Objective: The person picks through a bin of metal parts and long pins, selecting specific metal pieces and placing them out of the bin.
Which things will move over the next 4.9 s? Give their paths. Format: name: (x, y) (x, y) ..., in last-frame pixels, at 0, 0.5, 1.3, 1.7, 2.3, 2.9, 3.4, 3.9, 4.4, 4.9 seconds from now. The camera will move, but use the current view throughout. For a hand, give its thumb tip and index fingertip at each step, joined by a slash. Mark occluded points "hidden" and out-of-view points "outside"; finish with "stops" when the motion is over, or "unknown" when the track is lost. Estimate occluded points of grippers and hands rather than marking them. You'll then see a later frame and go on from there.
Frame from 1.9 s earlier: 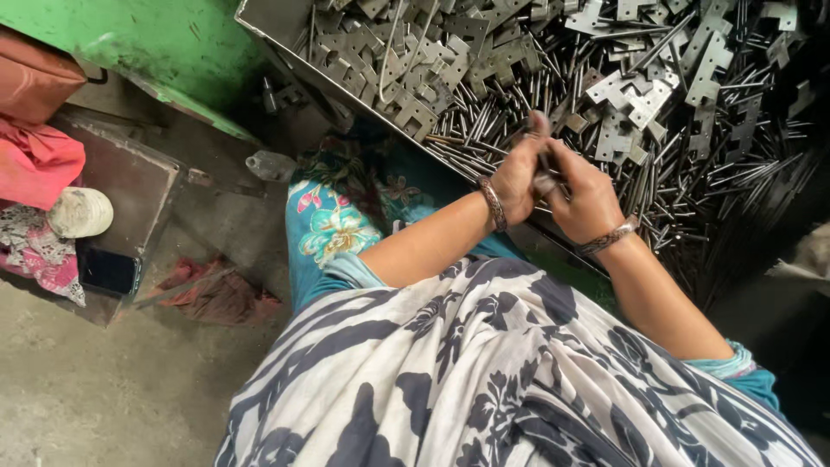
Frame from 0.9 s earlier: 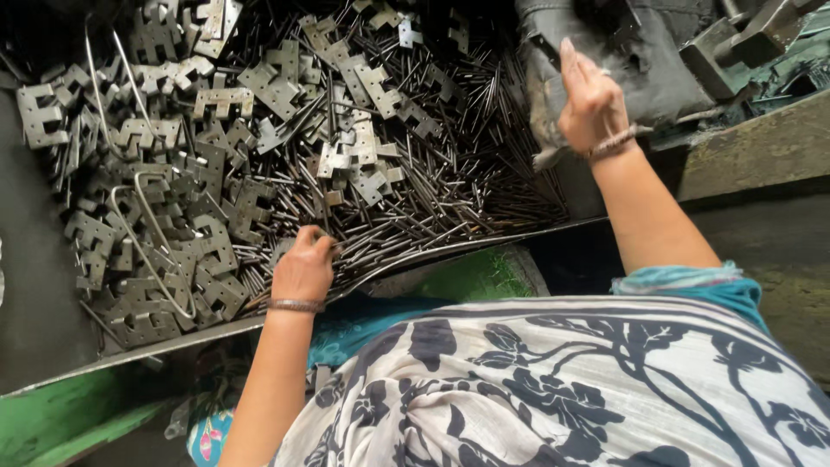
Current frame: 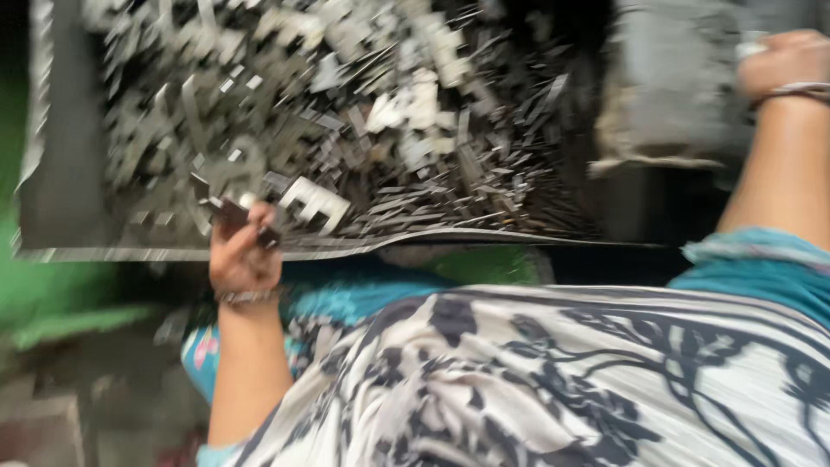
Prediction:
notched steel hinge leaf: (236, 214) (389, 166) (365, 178) (445, 153) hidden hidden hidden hidden hidden hidden
notched steel hinge leaf: hidden (439, 131) (426, 153) (451, 147) hidden hidden hidden hidden hidden hidden
shiny steel hinge leaf: (315, 204) (315, 204) (315, 204) (315, 204) (287, 173) (254, 137) (356, 182) (342, 188) (502, 99) (623, 75)
shiny steel hinge leaf: hidden (406, 109) (406, 109) (406, 109) (406, 109) (403, 119) (448, 182) (435, 159) (506, 95) (636, 72)
left hand: (252, 225)/(232, 191) (384, 179)/(375, 173) (367, 159)/(376, 150) (428, 183)/(431, 172) (333, 195)/(334, 196) (299, 156)/(287, 121) (357, 200)/(347, 194) (343, 160)/(360, 152) (371, 133)/(351, 116) (342, 142)/(323, 121)
right hand: (735, 55)/(735, 40) (434, 174)/(432, 136) (443, 177)/(430, 151) (476, 171)/(465, 148) (717, 63)/(712, 46) (438, 132)/(414, 110) (475, 170)/(476, 143) (464, 173)/(454, 141) (529, 114)/(529, 87) (644, 75)/(654, 57)

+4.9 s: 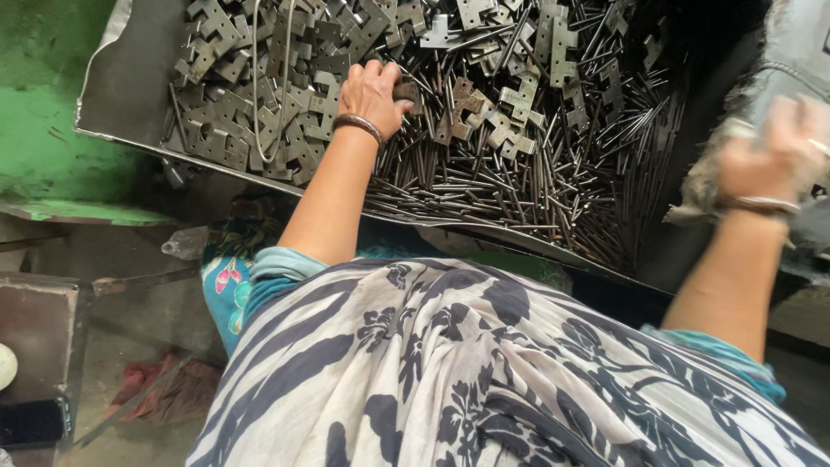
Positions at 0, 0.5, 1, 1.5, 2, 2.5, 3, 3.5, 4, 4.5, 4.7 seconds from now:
shiny steel hinge leaf: (708, 125) (819, 137) hidden hidden hidden hidden hidden hidden hidden hidden hidden
shiny steel hinge leaf: (725, 125) outside hidden hidden hidden hidden hidden hidden hidden hidden hidden
notched steel hinge leaf: (402, 91) (409, 70) (268, 106) (402, 163) (368, 145) (455, 153) (537, 164) (748, 106) (766, 122) hidden hidden
notched steel hinge leaf: (523, 99) (512, 88) (470, 191) (489, 190) (525, 119) (467, 143) (542, 165) (750, 108) (787, 124) hidden hidden
notched steel hinge leaf: hidden hidden hidden hidden hidden hidden hidden (344, 130) (379, 152) (405, 169) (409, 173)
notched steel hinge leaf: hidden hidden hidden hidden hidden hidden hidden (507, 102) (507, 102) (493, 108) (516, 161)
left hand: (403, 108)/(391, 81) (397, 89)/(406, 73) (317, 109)/(298, 68) (390, 156)/(397, 154) (378, 119)/(393, 107) (412, 118)/(397, 113) (352, 129)/(344, 115) (338, 125)/(345, 122) (373, 132)/(362, 123) (399, 197)/(386, 176) (399, 188)/(397, 178)
right hand: (716, 132)/(732, 118) (500, 132)/(502, 108) (496, 181)/(494, 173) (492, 194)/(495, 182) (530, 122)/(536, 94) (483, 163)/(475, 123) (509, 187)/(511, 152) (725, 141)/(748, 109) (524, 128)/(535, 93) (500, 125)/(506, 99) (519, 170)/(520, 150)

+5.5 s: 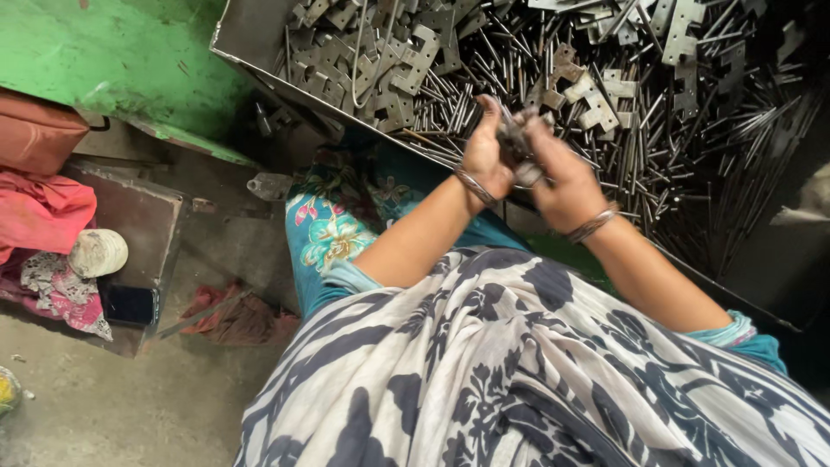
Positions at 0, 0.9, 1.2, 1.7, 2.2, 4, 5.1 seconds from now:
notched steel hinge leaf: (510, 136) outside outside hidden hidden hidden hidden
notched steel hinge leaf: (523, 140) outside outside hidden hidden hidden hidden
notched steel hinge leaf: hidden (455, 80) (480, 82) (498, 134) (499, 121) hidden hidden
shiny steel hinge leaf: (591, 101) (591, 101) (591, 101) (587, 79) (631, 111) hidden hidden
notched steel hinge leaf: hidden hidden hidden (414, 46) (414, 46) (401, 59) (512, 86)
notched steel hinge leaf: hidden hidden hidden hidden (618, 94) (618, 94) (642, 139)
left hand: (492, 93)/(537, 104) (446, 110)/(448, 92) (471, 93)/(480, 70) (494, 130)/(495, 127) (485, 139)/(487, 127) (421, 123)/(396, 82) (490, 90)/(489, 92)
right hand: (542, 161)/(549, 117) outside outside (580, 125)/(590, 82) (628, 118)/(620, 111) unknown

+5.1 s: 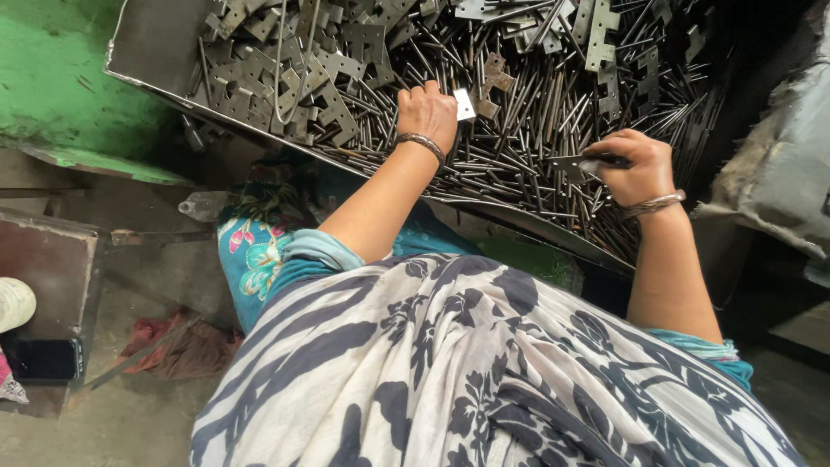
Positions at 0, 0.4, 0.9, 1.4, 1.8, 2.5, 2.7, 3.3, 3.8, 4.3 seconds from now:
notched steel hinge leaf: (460, 105) (430, 112) (629, 121) outside hidden hidden hidden hidden hidden hidden
notched steel hinge leaf: (584, 160) (586, 117) (637, 115) outside hidden hidden hidden hidden hidden hidden
notched steel hinge leaf: hidden hidden hidden (387, 22) (470, 21) (431, 43) (450, 98) (786, 85) hidden hidden
notched steel hinge leaf: (602, 38) (602, 38) (602, 38) (602, 38) (613, 22) (634, 94) (581, 101) (800, 80) hidden hidden
notched steel hinge leaf: hidden hidden hidden hidden hidden hidden hidden (329, 63) (354, 44) (388, 19)
rusty hinge leaf: (493, 86) (493, 86) (493, 86) (493, 86) (493, 86) (493, 86) (493, 86) (493, 86) (493, 86) (506, 102)
left hand: (439, 110)/(438, 112) (440, 84)/(452, 88) (475, 62)/(453, 43) (406, 65)/(399, 48) (433, 32)/(427, 23) (432, 53)/(423, 51) (461, 68)/(477, 64) (380, 109)/(335, 72) (409, 110)/(404, 100) (412, 22)/(409, 10)
right hand: (584, 165)/(586, 152) (581, 131)/(588, 111) (644, 133)/(642, 107) (814, 160)/outside (601, 40)/(638, 1) (627, 120)/(627, 88) (588, 125)/(597, 86) (749, 123)/(769, 88) (661, 110)/(687, 75) (502, 110)/(523, 68)

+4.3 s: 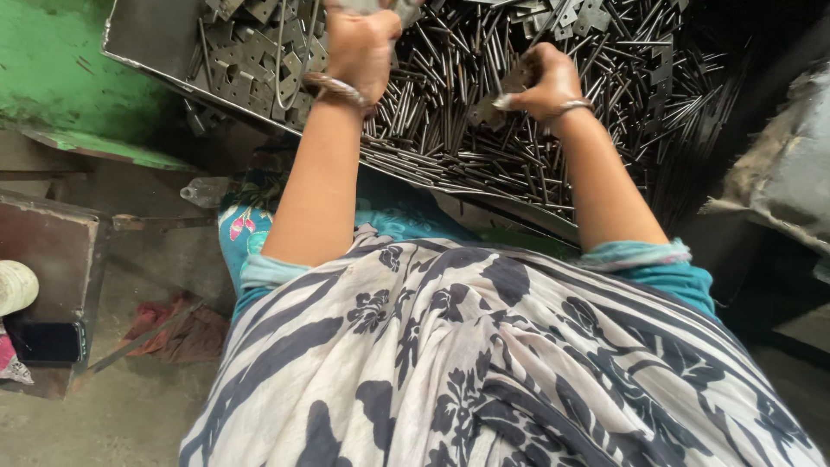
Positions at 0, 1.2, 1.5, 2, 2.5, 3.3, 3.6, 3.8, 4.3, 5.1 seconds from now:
notched steel hinge leaf: (383, 10) (488, 93) (487, 116) (510, 131) hidden hidden hidden hidden hidden hidden
rusty hinge leaf: (503, 97) (567, 122) (571, 148) (515, 146) hidden hidden hidden hidden hidden hidden
notched steel hinge leaf: hidden hidden hidden hidden outside (411, 29) (485, 23) (491, 100) (491, 116) outside
notched steel hinge leaf: hidden hidden hidden hidden outside (610, 20) (610, 26) (656, 73) (581, 91) outside
left hand: (407, 14)/(403, 2) (474, 108)/(465, 98) (464, 127)/(465, 118) (505, 78)/(526, 92) (412, 23)/outside (410, 27)/(413, 8) (479, 39)/(490, 23) (495, 115)/(508, 106) (484, 80)/(504, 73) (383, 69)/(359, 39)
right hand: (500, 106)/(522, 62) (572, 138)/(578, 109) (575, 157)/(579, 132) (528, 148)/(534, 98) unknown

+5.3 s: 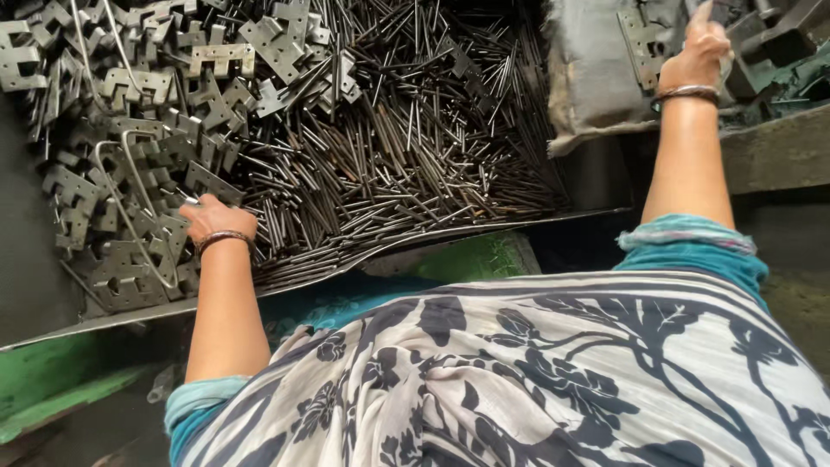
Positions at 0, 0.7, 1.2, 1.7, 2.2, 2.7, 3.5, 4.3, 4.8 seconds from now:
notched steel hinge leaf: (210, 185) (210, 204) (209, 223) (336, 213) (262, 210) (344, 224) (660, 36) hidden hidden
notched steel hinge leaf: hidden hidden (341, 112) (385, 171) (408, 153) (362, 183) (667, 30) hidden hidden
notched steel hinge leaf: hidden hidden hidden hidden hidden hidden (215, 166) (319, 223) (288, 260)
dark steel hinge leaf: hidden hidden hidden hidden (380, 191) (380, 191) (380, 191) (425, 134) (437, 180)
left hand: (239, 212)/(206, 204) (322, 215)/(313, 212) (219, 232)/(188, 192) (326, 230)/(323, 220) (272, 203)/(280, 201) (325, 208)/(334, 185) (261, 185)/(218, 180) (310, 237)/(302, 220) (221, 227)/(211, 208)
right hand: (697, 50)/(711, 4) (379, 120)/(344, 60) (397, 128)/(384, 118) (393, 179)/(387, 146) (409, 165)/(406, 143) (387, 194)/(372, 176) (672, 71)/(674, 32) (433, 147)/(430, 123) (449, 197)/(437, 148)

